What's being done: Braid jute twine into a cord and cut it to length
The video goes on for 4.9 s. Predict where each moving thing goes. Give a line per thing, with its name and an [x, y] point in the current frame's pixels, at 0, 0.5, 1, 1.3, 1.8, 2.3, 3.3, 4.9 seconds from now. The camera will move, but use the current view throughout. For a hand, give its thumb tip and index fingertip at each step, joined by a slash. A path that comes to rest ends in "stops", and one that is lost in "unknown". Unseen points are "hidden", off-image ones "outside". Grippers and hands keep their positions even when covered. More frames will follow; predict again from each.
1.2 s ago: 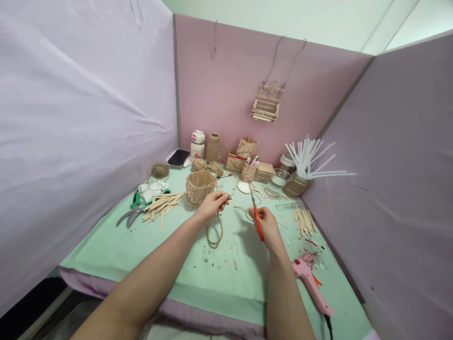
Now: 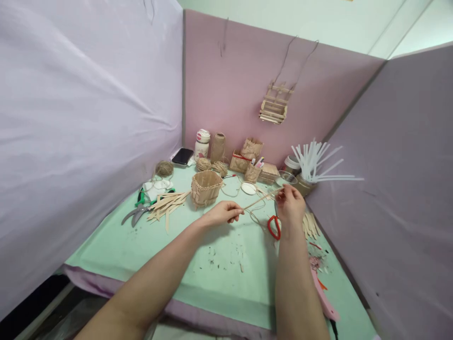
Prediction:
braided jute cord: [258, 200] [263, 199] [266, 206] [260, 204] [246, 205] [241, 201] [257, 217] hidden
small woven jute basket: [206, 187] [206, 187] [206, 187] [206, 187] [206, 187] [206, 187] [209, 186] [220, 182]
left hand: [244, 211]/[244, 215] [229, 201]/[232, 201] [222, 206]/[222, 210] [218, 199]/[219, 201] [236, 205]/[245, 201] [234, 194]/[235, 202] [213, 198]/[192, 166] [216, 199]/[217, 178]
right hand: [286, 184]/[285, 186] [312, 194]/[308, 198] [336, 200]/[329, 205] [314, 193]/[310, 198] [253, 196]/[245, 197] [248, 201]/[248, 209] [257, 198]/[255, 204] [202, 202]/[202, 164]

